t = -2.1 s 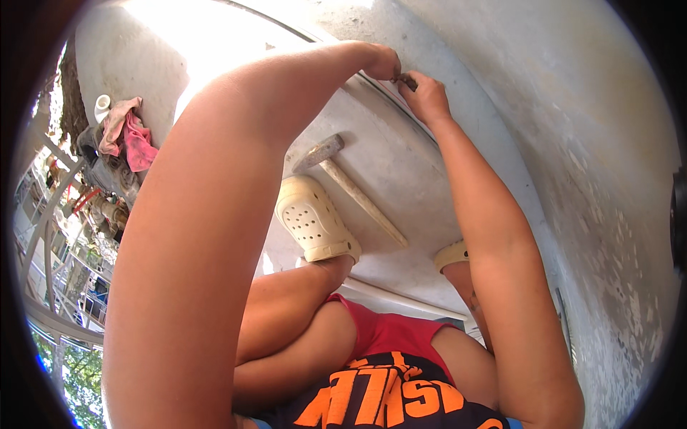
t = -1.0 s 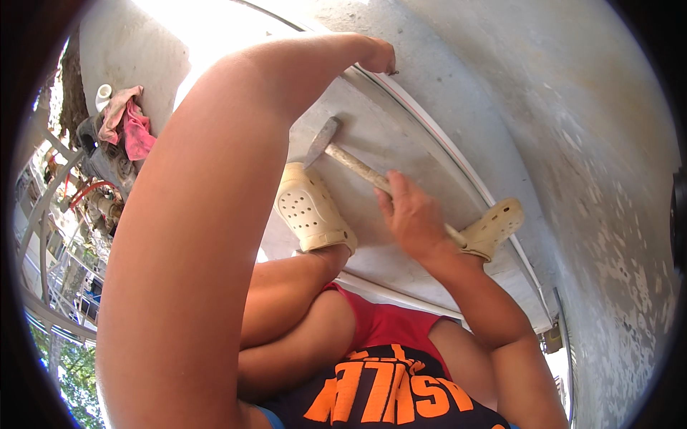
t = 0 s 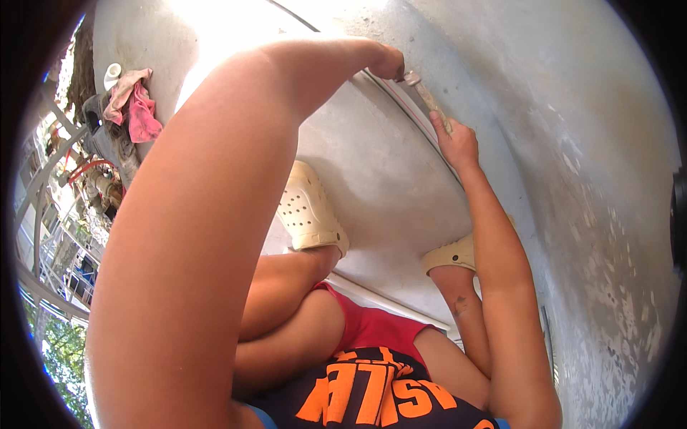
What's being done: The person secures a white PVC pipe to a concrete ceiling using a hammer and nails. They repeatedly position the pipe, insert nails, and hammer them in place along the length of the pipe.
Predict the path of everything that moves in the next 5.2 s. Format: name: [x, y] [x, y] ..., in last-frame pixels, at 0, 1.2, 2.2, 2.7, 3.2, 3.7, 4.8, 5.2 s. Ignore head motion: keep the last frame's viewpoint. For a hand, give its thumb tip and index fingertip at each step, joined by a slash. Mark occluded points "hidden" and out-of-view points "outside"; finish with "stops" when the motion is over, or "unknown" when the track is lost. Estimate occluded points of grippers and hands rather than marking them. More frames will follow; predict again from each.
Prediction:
wooden-handled hammer: [428, 100] [435, 103] [447, 97] [456, 102] [443, 100] [460, 99] [434, 100] [437, 95]
right hand: [435, 114]/[446, 133] [442, 113]/[449, 134] [448, 107]/[448, 129] [449, 108]/[450, 128] [450, 110]/[454, 129] [447, 107]/[444, 125] [442, 109]/[448, 134] [441, 103]/[445, 128]

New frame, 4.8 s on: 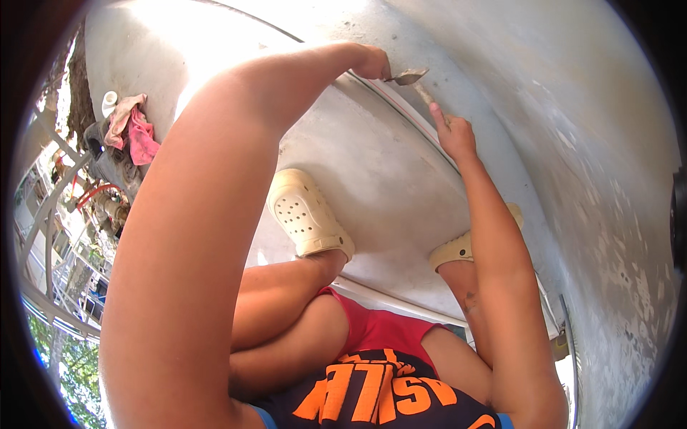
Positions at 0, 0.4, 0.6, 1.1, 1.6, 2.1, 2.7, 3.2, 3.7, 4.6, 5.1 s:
wooden-handled hammer: [426, 98] [429, 92] [425, 95] [453, 86] [466, 110] [470, 113] [459, 101] [396, 41] [337, 16] outside [279, 4]
steel nail: hidden hidden hidden hidden [435, 62] [426, 55] [413, 47] outside outside outside outside
left hand: [375, 74]/[389, 82] [379, 79]/[391, 84] [378, 77]/[391, 83] [376, 75]/[390, 80] [433, 73]/[436, 67] [423, 108]/[419, 98] [414, 65]/[411, 59] outside outside outside outside
right hand: [434, 105]/[445, 131] [433, 99]/[441, 125] [433, 100]/[440, 127] [452, 98]/[458, 127] [471, 121]/[482, 140] [473, 122]/[484, 137] [467, 112]/[484, 128] [398, 60]/[424, 86] [288, 4]/[303, 10] [268, 11]/[292, 12] [276, 15]/[300, 18]

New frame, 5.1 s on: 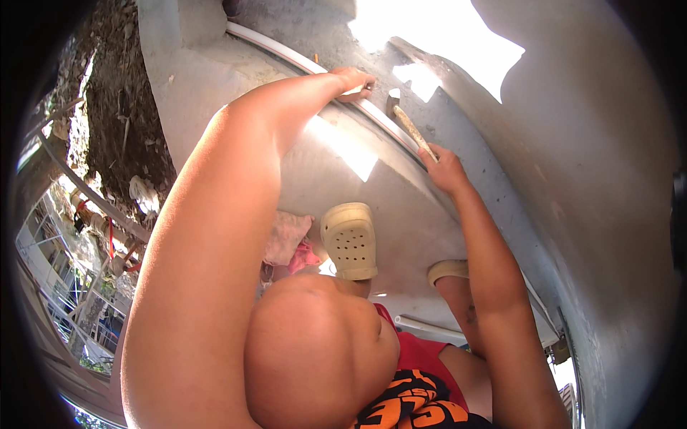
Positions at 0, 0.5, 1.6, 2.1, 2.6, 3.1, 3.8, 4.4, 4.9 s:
wooden-handled hammer: [412, 129] [411, 131] [445, 136] [421, 132] [422, 128] [475, 200] [518, 239] [519, 232] [519, 227]
steel nail: [368, 87] [368, 96] [388, 107] hidden hidden hidden hidden [490, 182] [527, 225]
left hand: [368, 96]/[366, 92] [370, 101]/[364, 99] [381, 114]/[384, 111] [376, 112]/[378, 108] [381, 114]/[383, 110] [396, 116]/[395, 114] [474, 182]/[467, 176] [493, 185]/[488, 182] [526, 223]/[530, 223]
right hand: [419, 150]/[426, 146] [422, 151]/[429, 147] [450, 162]/[453, 166] [432, 152]/[441, 159] [431, 152]/[441, 165] [484, 222]/[493, 230] [526, 261]/[528, 256] [526, 252]/[529, 255] [525, 249]/[527, 251]

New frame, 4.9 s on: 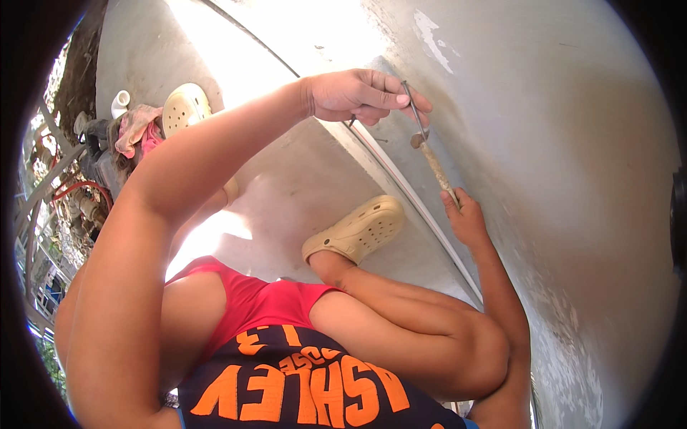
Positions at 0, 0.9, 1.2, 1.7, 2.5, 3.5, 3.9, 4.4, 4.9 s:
wooden-handled hammer: [435, 166] [433, 167] [434, 174] [420, 149] [411, 142] [398, 144] [398, 141] [405, 144] [394, 142]
steel nail: [414, 109] [415, 113] [385, 95] [373, 119] [372, 120] [371, 122] [372, 121] [368, 124] hidden
left hand: [408, 100]/[423, 113] [416, 106]/[420, 119] [382, 113]/[384, 106] [368, 122]/[370, 121] [362, 120]/[360, 122] [365, 125]/[359, 125] [366, 126]/[361, 126] [354, 119]/[363, 128] unknown
right hand: [444, 194]/[451, 205] [442, 193]/[450, 205] [440, 202]/[447, 216] [426, 171]/[432, 189] [414, 161]/[422, 177] [405, 162]/[415, 175] [400, 161]/[408, 175] stops

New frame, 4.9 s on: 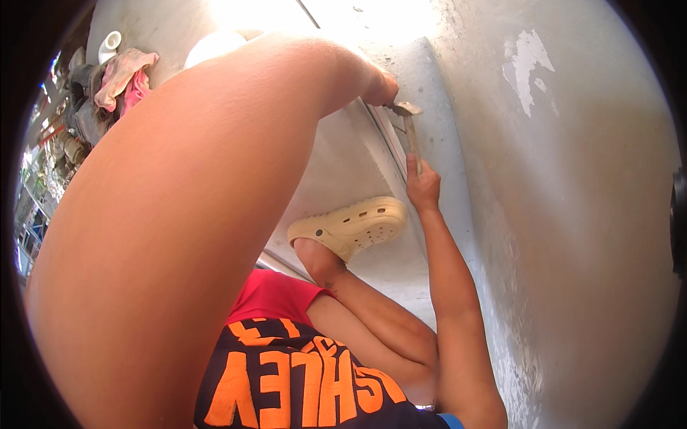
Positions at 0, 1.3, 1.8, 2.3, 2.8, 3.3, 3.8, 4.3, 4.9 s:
wooden-handled hammer: [411, 134] [446, 136] [440, 142] [414, 132] [442, 143] [415, 131] [442, 146] [417, 135] [425, 135]
right hand: [413, 155]/[418, 171] [430, 153]/[428, 164] [426, 155]/[423, 168] [421, 152]/[422, 168] [427, 154]/[421, 165] [417, 148]/[420, 167] [426, 157]/[419, 168] [419, 152]/[418, 167] [426, 159]/[430, 178]

